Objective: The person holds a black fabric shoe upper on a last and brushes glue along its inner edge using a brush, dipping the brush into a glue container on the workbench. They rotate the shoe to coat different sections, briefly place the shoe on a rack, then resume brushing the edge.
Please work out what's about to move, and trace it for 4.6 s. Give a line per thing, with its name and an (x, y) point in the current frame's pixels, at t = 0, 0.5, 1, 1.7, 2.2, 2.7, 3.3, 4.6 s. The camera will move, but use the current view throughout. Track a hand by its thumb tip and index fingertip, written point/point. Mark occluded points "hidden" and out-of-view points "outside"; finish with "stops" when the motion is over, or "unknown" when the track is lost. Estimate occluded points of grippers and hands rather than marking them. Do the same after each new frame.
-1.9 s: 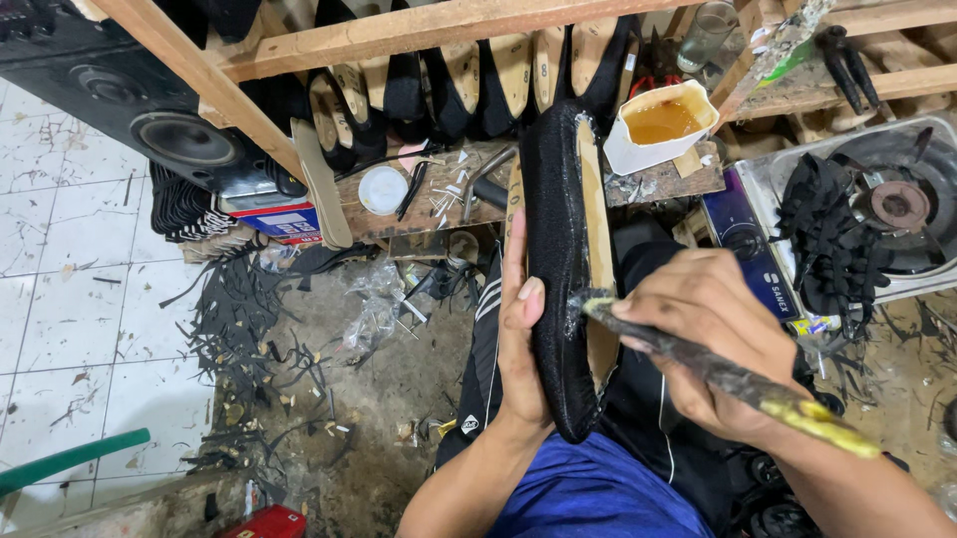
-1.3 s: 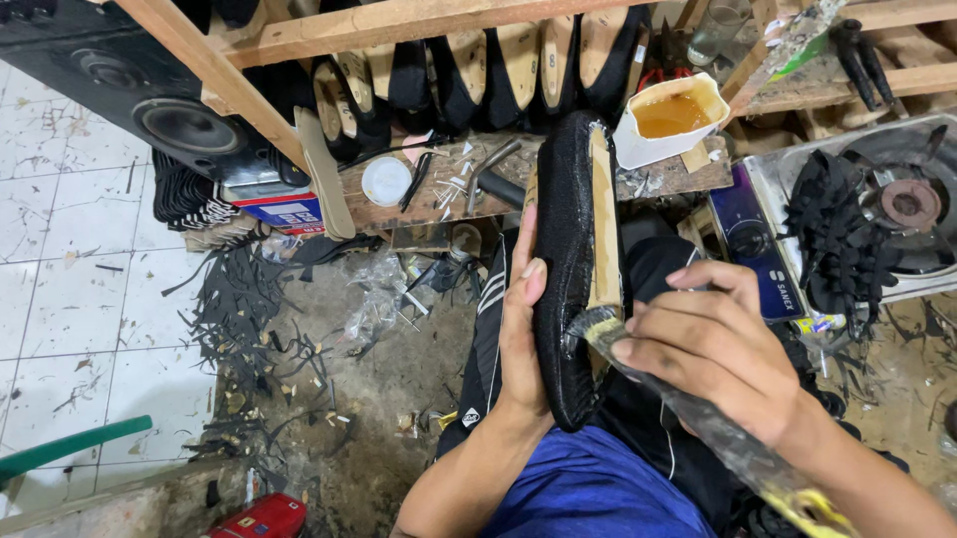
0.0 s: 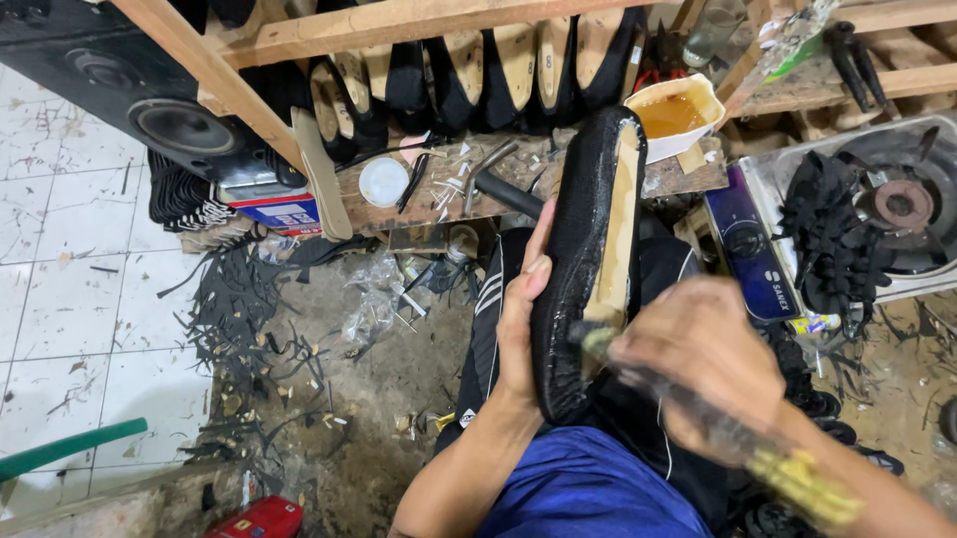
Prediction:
black shoe on a wooden last: (592, 263) (645, 311) (569, 297) (536, 279) (575, 240) (585, 258) (582, 262) (588, 272)
glue brush with yellow-tipped handle: (715, 423) (717, 254) (718, 166) (724, 72) (750, 257) (766, 295) (778, 317) (776, 365)
left hand: (542, 266)/(557, 201) (495, 318)/(612, 237) (596, 361)/(498, 245) (576, 332)/(493, 269) (623, 295)/(546, 246) (630, 316)/(563, 262) (624, 317)/(565, 265) (634, 335)/(570, 256)
right hand: (641, 368)/(624, 342) (755, 167)/(724, 177) (689, 174)/(680, 175) (698, 114)/(711, 109) (660, 264)/(666, 245) (660, 302)/(662, 270) (664, 320)/(669, 291) (667, 341)/(673, 316)

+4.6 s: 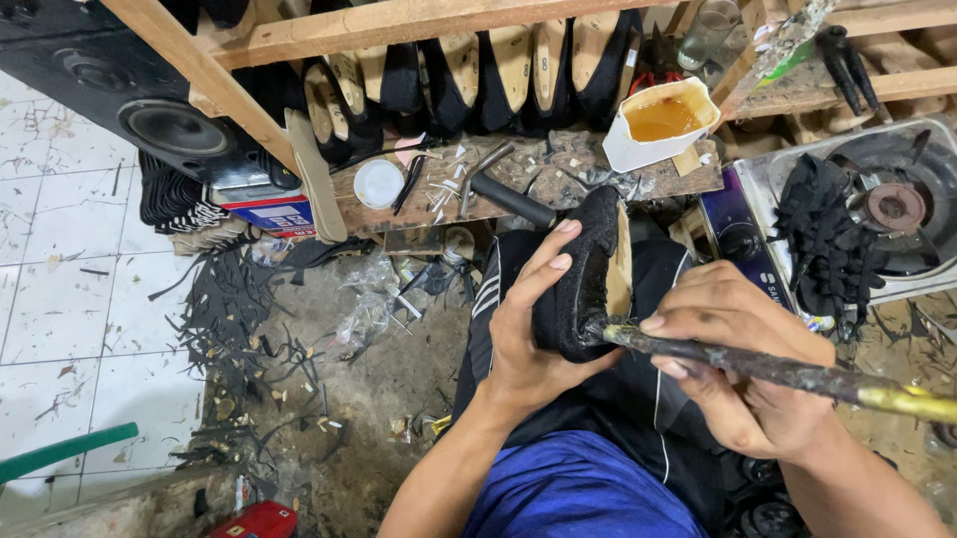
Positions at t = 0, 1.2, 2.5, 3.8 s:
black shoe on a wooden last: (585, 276) (600, 328) (602, 363) (596, 373)
glue brush with yellow-tipped handle: (775, 371) (775, 385) (748, 399) (719, 438)
left hand: (631, 339)/(567, 261) (639, 386)/(595, 267) (559, 353)/(584, 262) (558, 333)/(587, 260)
right hand: (665, 346)/(671, 321) (659, 338)/(666, 313) (654, 313)/(657, 293) (654, 375)/(646, 349)

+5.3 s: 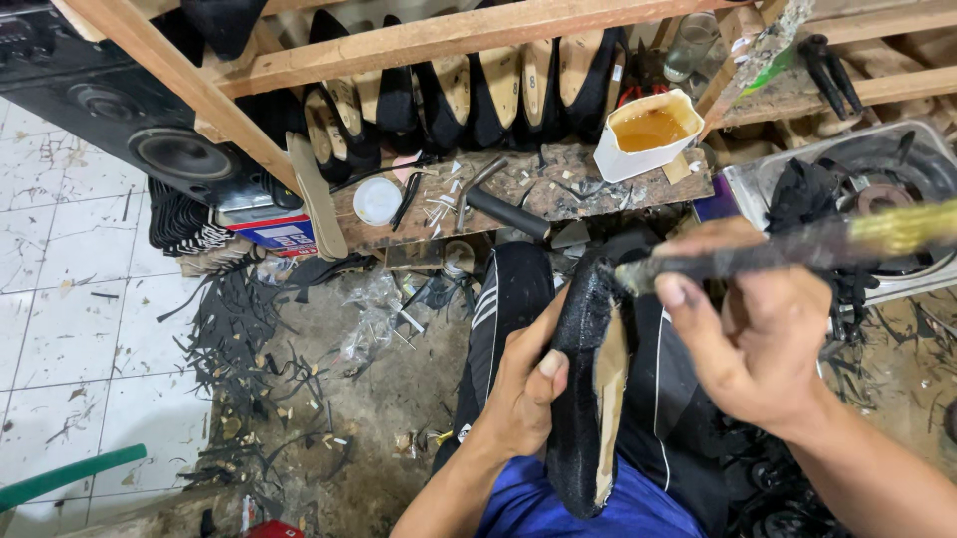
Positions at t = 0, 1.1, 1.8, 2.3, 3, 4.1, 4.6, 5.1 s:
black shoe on a wooden last: (588, 381) (535, 354) (517, 343) (564, 339) (567, 357) (567, 363) stops
glue brush with yellow-tipped handle: (785, 253) (788, 121) (697, 93) (727, 234) (748, 250) (723, 347) (701, 417) (675, 429)
left hand: (552, 364)/(581, 278) (450, 277)/(537, 258) (470, 333)/(497, 297) (536, 347)/(536, 282) (541, 373)/(535, 296) (529, 357)/(538, 291) (524, 343)/(541, 289) (516, 333)/(545, 293)
right hand: (661, 271)/(670, 246) (740, 134)/(747, 125) (679, 126)/(690, 123) (637, 245)/(645, 219) (643, 260)/(644, 238) (624, 308)/(628, 291) (611, 365)/(607, 335) (616, 372)/(598, 347)

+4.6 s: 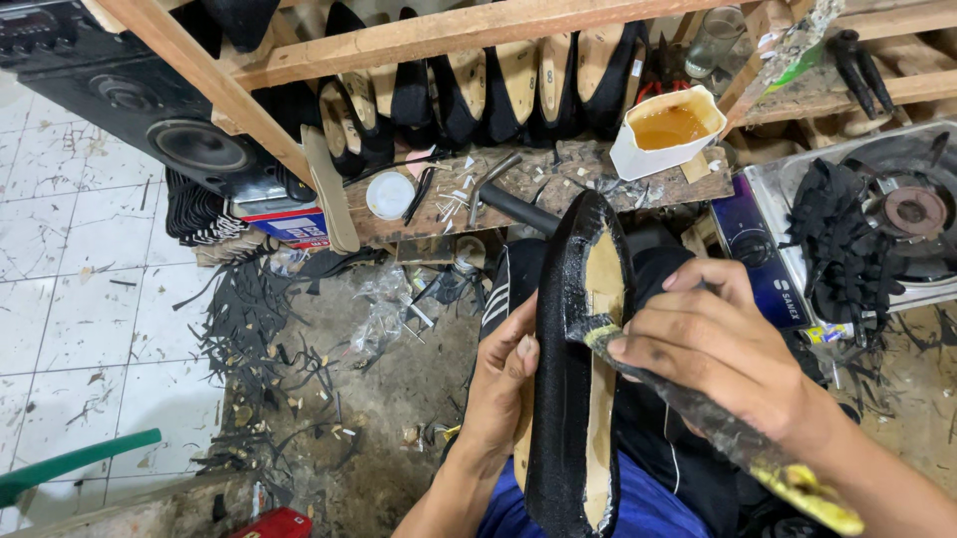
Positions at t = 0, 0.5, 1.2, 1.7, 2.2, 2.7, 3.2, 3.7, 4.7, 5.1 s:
black shoe on a wooden last: (577, 366) (579, 367) (527, 341) (560, 287) (585, 286) (581, 292) (577, 289) (563, 280) (567, 275) (567, 273)
glue brush with yellow-tipped handle: (718, 426) (689, 437) (686, 109) (763, 109) (725, 275) (741, 280) (730, 319) (719, 413) (739, 424) (775, 339)
left hand: (535, 344)/(554, 289) (527, 333)/(558, 293) (472, 345)/(527, 321) (522, 305)/(535, 265) (551, 317)/(552, 255) (550, 327)/(545, 255) (548, 323)/(543, 254) (535, 310)/(527, 247) (538, 307)/(531, 242) (532, 305)/(535, 248)
right hand: (625, 370)/(621, 339) (629, 376)/(612, 351) (669, 133)/(685, 127) (702, 163)/(703, 152) (645, 274)/(647, 246) (647, 283)/(643, 253) (634, 314)/(631, 284) (630, 386)/(627, 360) (642, 374)/(634, 354) (711, 322)/(709, 299)

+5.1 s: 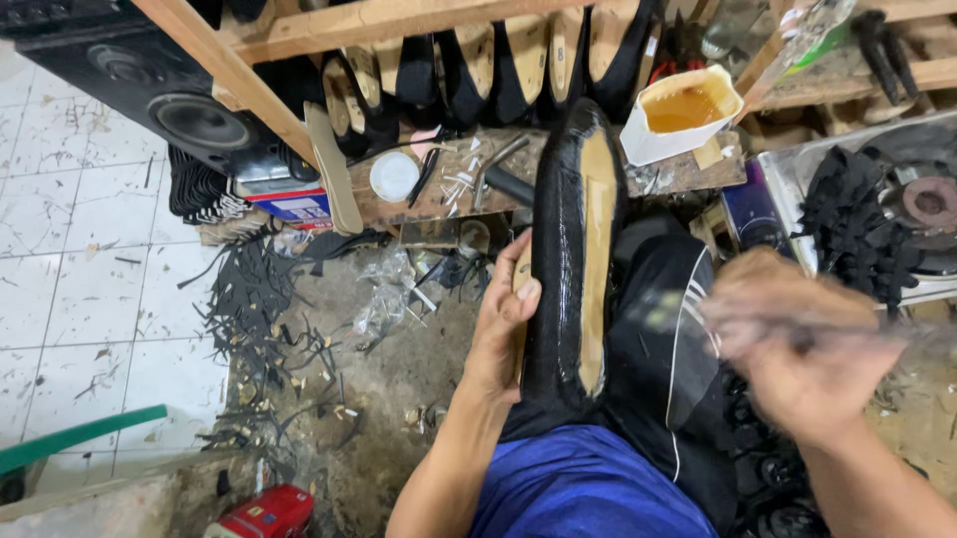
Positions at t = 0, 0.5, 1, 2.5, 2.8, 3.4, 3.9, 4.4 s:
black shoe on a wooden last: (573, 257) (590, 290) (578, 279) (584, 242) (587, 257) (585, 265) stops
glue brush with yellow-tipped handle: (785, 329) (739, 210) hidden (752, 273) (788, 292) (786, 230) (794, 316) (794, 296)
left hand: (536, 289)/(541, 231) (588, 363)/(563, 238) (543, 317)/(520, 262) (573, 295)/(554, 260) (578, 317)/(558, 282) (581, 329)/(561, 291) stops
right hand: (720, 309)/(719, 286) (695, 213)/(673, 199) (700, 158)/(664, 145) (659, 265)/(668, 237) (672, 289)/(678, 260) (676, 273)/(669, 250) (678, 341)/(673, 306) (678, 323)/(676, 289)

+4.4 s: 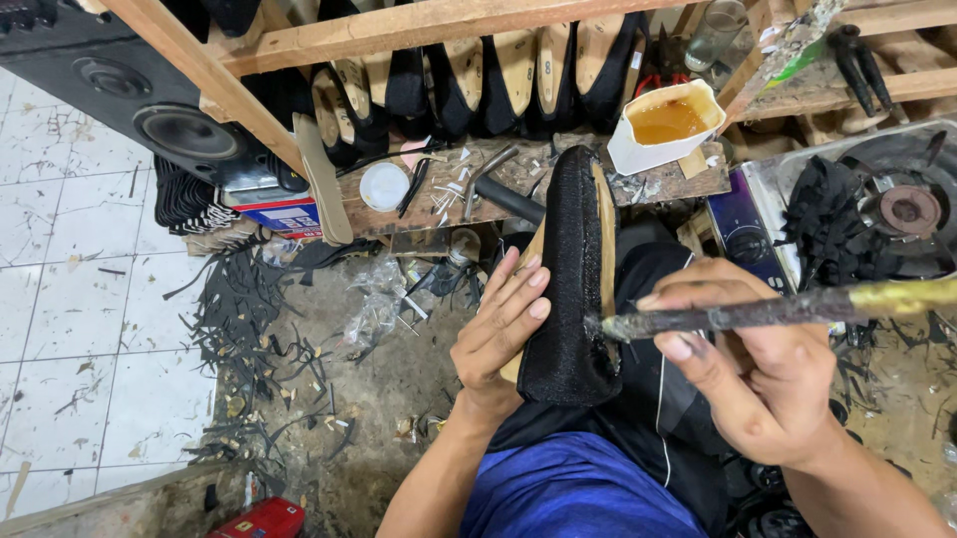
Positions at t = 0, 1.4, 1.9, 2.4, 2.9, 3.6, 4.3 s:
black shoe on a wooden last: (573, 278) (587, 303) (593, 310) (584, 335) (584, 339) (577, 338) (570, 324)
glue brush with yellow-tipped handle: (778, 309) (767, 365) (758, 398) (761, 419) (769, 407) (760, 412) (798, 285)
left hand: (571, 339)/(549, 302) (575, 343)/(554, 293) (575, 344)/(560, 295) (575, 351)/(574, 292) (575, 365)/(572, 301) (578, 374)/(572, 335) (492, 293)/(523, 261)
right hand: (666, 336)/(663, 302) (671, 339)/(668, 305) (658, 369)/(655, 340) (682, 353)/(665, 338) (676, 346)/(674, 323) (670, 361)/(658, 328) (759, 305)/(742, 276)

